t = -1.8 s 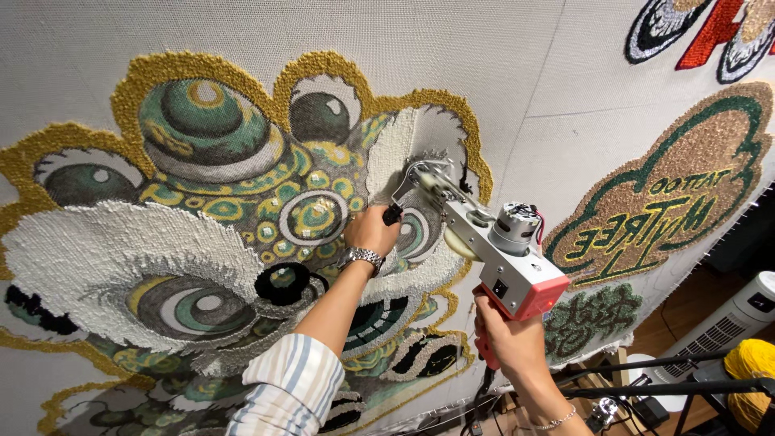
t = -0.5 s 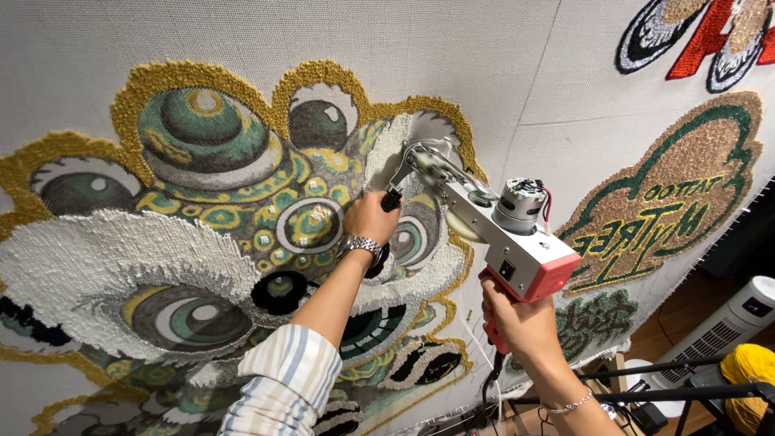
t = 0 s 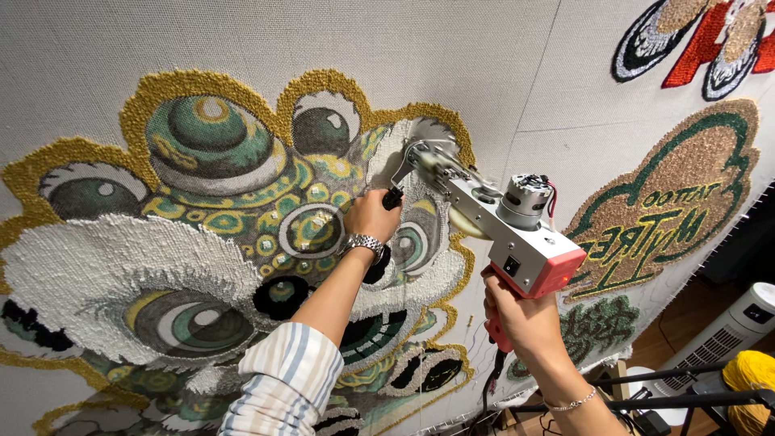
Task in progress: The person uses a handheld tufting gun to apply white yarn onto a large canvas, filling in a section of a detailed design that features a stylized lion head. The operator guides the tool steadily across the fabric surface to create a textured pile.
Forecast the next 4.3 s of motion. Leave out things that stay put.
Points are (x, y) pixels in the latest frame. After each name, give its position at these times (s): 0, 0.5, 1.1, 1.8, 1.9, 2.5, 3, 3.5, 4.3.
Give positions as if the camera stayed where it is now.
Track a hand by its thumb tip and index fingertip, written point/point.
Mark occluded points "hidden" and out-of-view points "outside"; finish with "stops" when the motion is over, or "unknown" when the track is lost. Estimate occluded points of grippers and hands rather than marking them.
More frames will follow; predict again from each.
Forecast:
silver and red tufting gun: (506, 228) (515, 212) (519, 208) (517, 205) (523, 206) (627, 227) (600, 260) (577, 258) (543, 252)
left hand: (401, 198)/(395, 202) (403, 182)/(396, 189) (407, 176)/(397, 184) (409, 176)/(401, 184) (420, 180)/(407, 188) (507, 226)/(507, 229) (494, 264)/(495, 270) (476, 272)/(479, 276) (458, 252)/(454, 254)
right hand: (490, 278)/(491, 276) (496, 266)/(499, 268) (499, 263)/(494, 256) (498, 259)/(491, 251) (504, 263)/(497, 253) (630, 296)/(600, 277) (614, 323)/(613, 321) (590, 319)/(589, 317) (541, 307)/(526, 300)

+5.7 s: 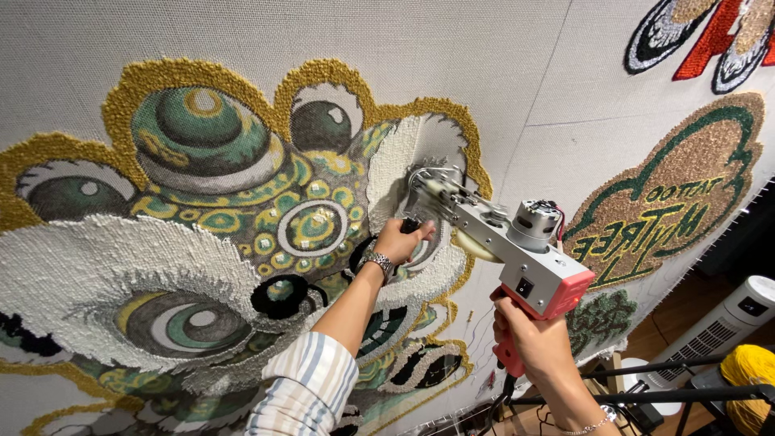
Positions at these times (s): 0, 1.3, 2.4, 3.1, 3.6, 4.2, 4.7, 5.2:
silver and red tufting gun: (513, 247) (531, 216) (548, 198) (638, 217) (669, 249) (619, 261) (594, 255) (583, 252)
left hand: (432, 224)/(430, 236) (437, 195)/(429, 214) (440, 175)/(435, 184) (508, 213)/(498, 212) (529, 235)/(525, 240) (498, 263)/(500, 268) (473, 268)/(480, 271) (470, 260)/(472, 267)
right hand: (501, 299)/(498, 302) (516, 277)/(512, 273) (524, 267)/(512, 256) (642, 299)/(613, 279) (675, 326)/(637, 301) (629, 328)/(629, 327) (603, 323)/(596, 317) (588, 318)/(584, 310)

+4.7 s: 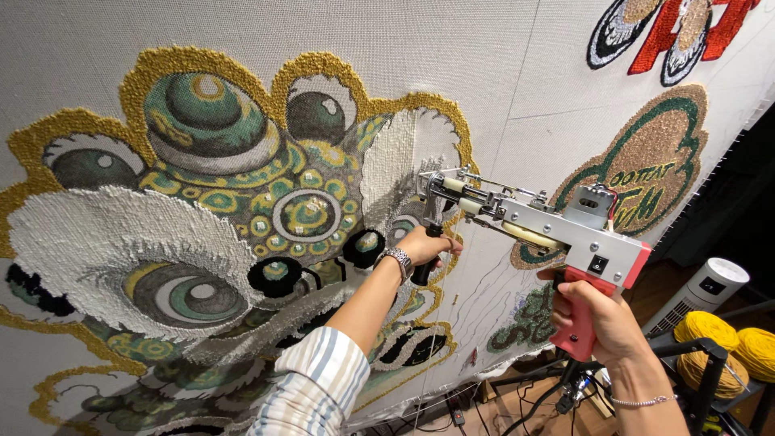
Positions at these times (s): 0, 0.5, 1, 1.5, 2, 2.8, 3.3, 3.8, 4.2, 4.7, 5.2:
silver and red tufting gun: (559, 228) (549, 225) (537, 225) (531, 226) (494, 223) (491, 220) (497, 211) (500, 197) (503, 184) (506, 177) (509, 175)
left hand: (453, 245)/(460, 248) (450, 237)/(452, 244) (444, 232)/(448, 237) (444, 234)/(442, 239) (420, 207)/(407, 222) (409, 197)/(398, 211) (408, 190)/(398, 203) (408, 177)/(397, 191) (408, 164)/(400, 179) (410, 155)/(401, 170) (411, 151)/(402, 167)
right hand: (564, 285)/(560, 282) (551, 281)/(549, 275) (531, 277)/(516, 271) (523, 278)/(511, 274) (480, 272)/(477, 266) (474, 265)/(474, 269) (476, 258)/(478, 257) (478, 247)/(478, 246) (482, 235)/(484, 233) (483, 228)/(478, 228) (487, 229)/(484, 228)

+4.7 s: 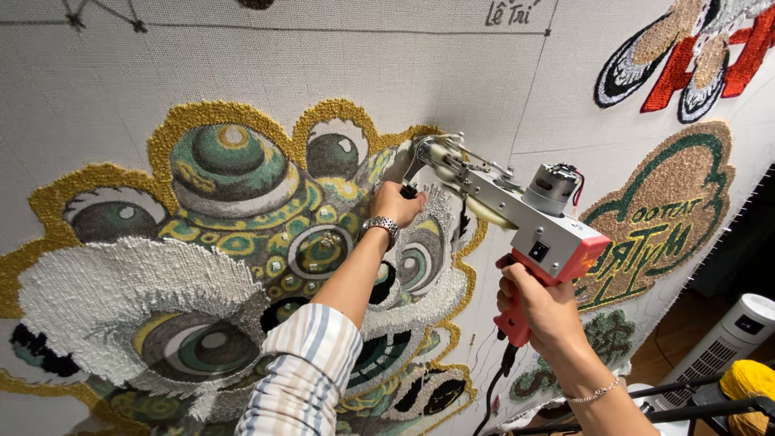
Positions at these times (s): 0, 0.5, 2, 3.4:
silver and red tufting gun: (526, 214) (528, 213) (619, 272) (524, 252)
left hand: (427, 195)/(419, 210) (429, 191)/(420, 207) (515, 266)/(511, 269) (447, 244)/(444, 249)
right hand: (509, 266)/(503, 266) (512, 267)/(508, 266) (629, 336)/(618, 331) (518, 303)/(510, 295)

